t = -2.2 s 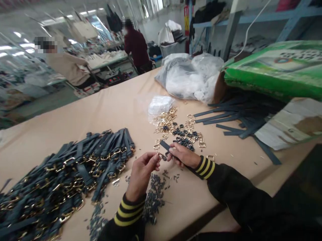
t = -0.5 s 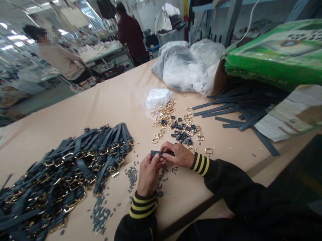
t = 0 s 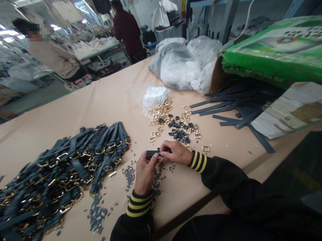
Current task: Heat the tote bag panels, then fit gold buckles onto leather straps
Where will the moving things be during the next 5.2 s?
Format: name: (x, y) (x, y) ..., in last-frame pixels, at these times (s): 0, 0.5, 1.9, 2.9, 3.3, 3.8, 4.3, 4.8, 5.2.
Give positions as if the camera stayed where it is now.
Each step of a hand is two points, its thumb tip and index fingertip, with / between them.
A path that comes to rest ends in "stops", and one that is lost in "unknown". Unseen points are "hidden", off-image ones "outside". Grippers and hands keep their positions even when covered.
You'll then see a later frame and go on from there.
dark leather strap: (159, 153) (159, 155) (161, 160) (160, 149) (160, 151) (159, 150) (157, 149) (156, 148) (159, 147)
gold buckle: (159, 152) hidden hidden (149, 161) (148, 162) (147, 163) (149, 164) hidden hidden
small dark keeper loop: hidden hidden hidden (159, 151) (157, 154) (155, 157) (155, 159) (152, 159) (154, 160)
left hand: (159, 155)/(156, 154) (161, 158)/(163, 153) (160, 160)/(160, 165) (150, 157)/(151, 161) (152, 158)/(152, 161) (150, 159)/(153, 162) (150, 162)/(154, 164) (149, 159)/(153, 163) (150, 160)/(155, 161)
right hand: (162, 154)/(163, 154) (159, 158)/(166, 150) (161, 158)/(163, 159) (158, 156)/(161, 156) (158, 155)/(159, 157) (157, 159)/(160, 160) (153, 163)/(157, 158) (153, 160)/(154, 159) (155, 162)/(156, 159)

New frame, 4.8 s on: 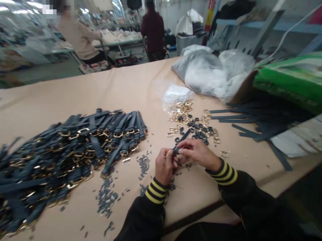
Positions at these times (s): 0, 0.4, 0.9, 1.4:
dark leather strap: (181, 141) (183, 140) (180, 148) (187, 157)
small dark keeper loop: (176, 150) (176, 153) (181, 148) (185, 156)
left hand: (173, 150)/(175, 155) (173, 151)/(176, 153) (176, 151)/(175, 154) (182, 155)/(179, 160)
right hand: (178, 151)/(178, 151) (178, 154)/(179, 151) (184, 146)/(180, 144) (192, 160)/(198, 165)

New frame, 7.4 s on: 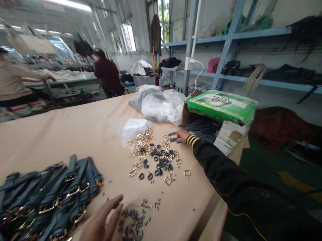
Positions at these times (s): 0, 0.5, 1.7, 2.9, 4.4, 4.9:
dark leather strap: (181, 139) (157, 192) (159, 198) (166, 202) (146, 190) (145, 191)
right hand: (175, 139)/(177, 137) (154, 195)/(153, 197) (147, 194)/(147, 196) (148, 197)/(150, 198) (148, 190)/(156, 195) (147, 192)/(153, 194)

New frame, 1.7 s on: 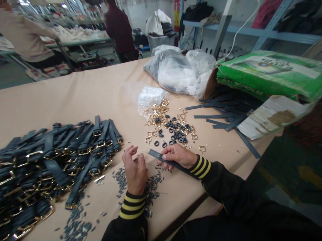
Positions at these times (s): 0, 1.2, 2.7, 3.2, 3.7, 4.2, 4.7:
dark leather strap: (174, 164) (179, 168) (160, 154) (160, 155) (179, 146) (185, 151) (188, 158)
gold buckle: (148, 139) (148, 139) (148, 139) (148, 139) (148, 139) (152, 135) (161, 154)
left hand: (145, 153)/(141, 149) (160, 158)/(159, 157) (161, 154)/(159, 154) (161, 152)/(162, 159) (147, 143)/(149, 144) (152, 142)/(153, 143) (162, 155)/(163, 150)
right hand: (161, 158)/(160, 159) (161, 160)/(162, 161) (161, 155)/(168, 159) (160, 156)/(166, 159) (170, 145)/(171, 147) (168, 142)/(170, 145) (166, 153)/(169, 156)

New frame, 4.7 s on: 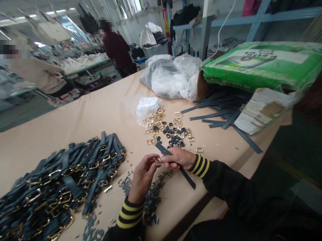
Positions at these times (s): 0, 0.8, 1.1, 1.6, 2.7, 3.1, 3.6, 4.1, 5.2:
dark leather strap: (176, 164) (171, 167) (169, 172) (166, 170) (165, 167) (165, 168) (163, 173) (168, 178) (166, 162)
gold buckle: (158, 161) (152, 161) (154, 168) (164, 171) (163, 168) (164, 171) (164, 174) (164, 176) (153, 170)
left hand: (158, 163)/(159, 158) (153, 165)/(154, 159) (154, 167)/(156, 163) (163, 169)/(162, 167) unknown
right hand: (161, 160)/(166, 162) (166, 166)/(164, 167) (168, 172)/(164, 173) (168, 172)/(166, 172) (167, 167)/(165, 169) (166, 169)/(165, 171) (163, 177)/(170, 164) (169, 183)/(173, 178) (163, 148)/(164, 150)

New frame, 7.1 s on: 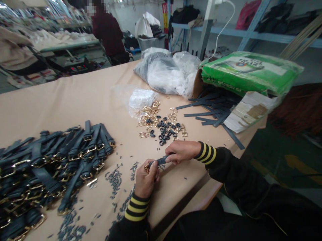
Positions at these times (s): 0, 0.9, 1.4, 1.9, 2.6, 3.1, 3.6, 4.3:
dark leather strap: (202, 114) (202, 114) (200, 114) (197, 115) (177, 167) (177, 170) (180, 172) (176, 170)
right hand: (166, 162)/(172, 164) (164, 166)/(167, 168) (187, 116)/(188, 117) (195, 115)/(197, 116) (167, 163)/(169, 162) (162, 163)/(164, 162) (160, 162)/(161, 161) (162, 159)/(160, 163)

